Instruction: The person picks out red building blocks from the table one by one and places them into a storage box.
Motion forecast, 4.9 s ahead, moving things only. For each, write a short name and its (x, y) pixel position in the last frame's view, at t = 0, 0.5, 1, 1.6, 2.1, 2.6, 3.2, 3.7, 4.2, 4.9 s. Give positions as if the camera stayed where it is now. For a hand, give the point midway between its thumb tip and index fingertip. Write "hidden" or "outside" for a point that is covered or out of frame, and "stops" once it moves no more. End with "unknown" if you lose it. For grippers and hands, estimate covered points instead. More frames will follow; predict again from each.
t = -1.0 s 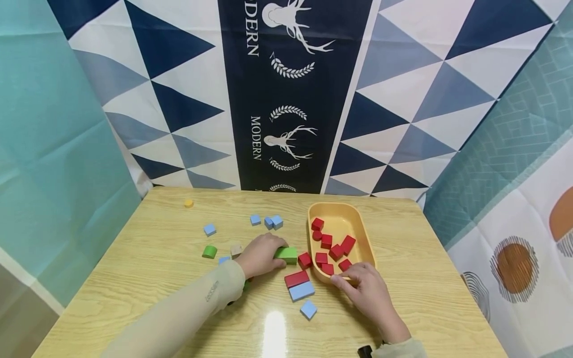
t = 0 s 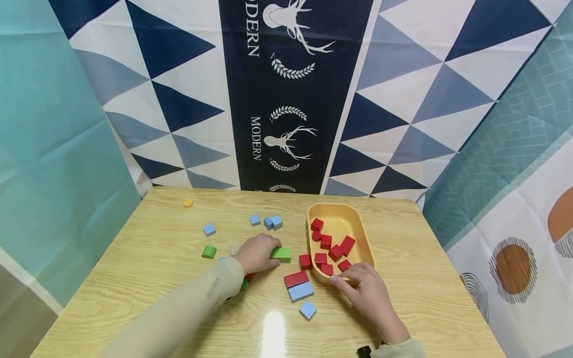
small red block: hidden (254, 252) (300, 225) (337, 262) stops
red cube: (304, 262) (304, 262) (304, 262) (304, 262) (306, 261) (300, 257) (323, 248) stops
left hand: (290, 257) (267, 256) (312, 229) (310, 249) (321, 258) (314, 259) (329, 237) (310, 236) (334, 240) (313, 278)

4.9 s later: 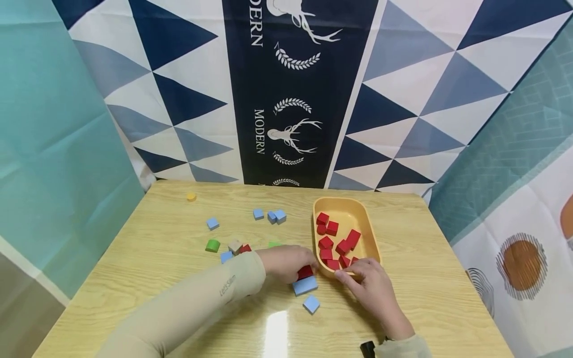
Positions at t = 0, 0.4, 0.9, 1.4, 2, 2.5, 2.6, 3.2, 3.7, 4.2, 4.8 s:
yellow storage box: (346, 236) (346, 236) (346, 236) (346, 236) (346, 236) (346, 236) (346, 236) (342, 237) (319, 242) stops
long red block: (304, 271) (300, 278) (332, 233) (339, 244) (304, 243) stops
red square block: (244, 250) (244, 250) (244, 250) (244, 250) (244, 250) (244, 250) (247, 255) (255, 247) (305, 235) (314, 246) (315, 241)
left hand: (316, 273) (311, 278) (345, 239) (352, 248) (319, 221) (256, 254) (258, 257) (268, 248) (320, 236) (322, 246) (295, 253)
right hand: (348, 276) (349, 276) (348, 276) (348, 277) (349, 277) (346, 275) (347, 276) (343, 277) (322, 286) stops

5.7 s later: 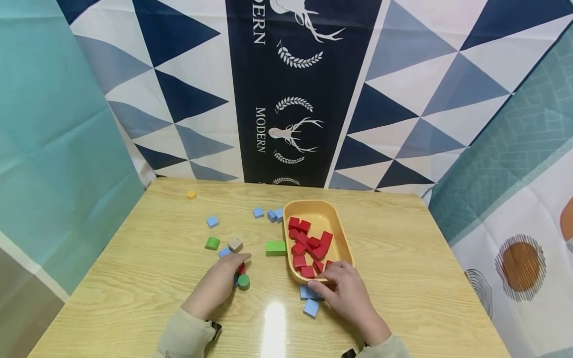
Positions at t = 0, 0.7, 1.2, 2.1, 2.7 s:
small red cylinder: (241, 268) (253, 271) (264, 252) (311, 238) (311, 238)
green cylinder: (244, 281) (244, 281) (244, 281) (244, 281) (258, 287)
left hand: (251, 263) (261, 268) (280, 257) (284, 263) (270, 287)

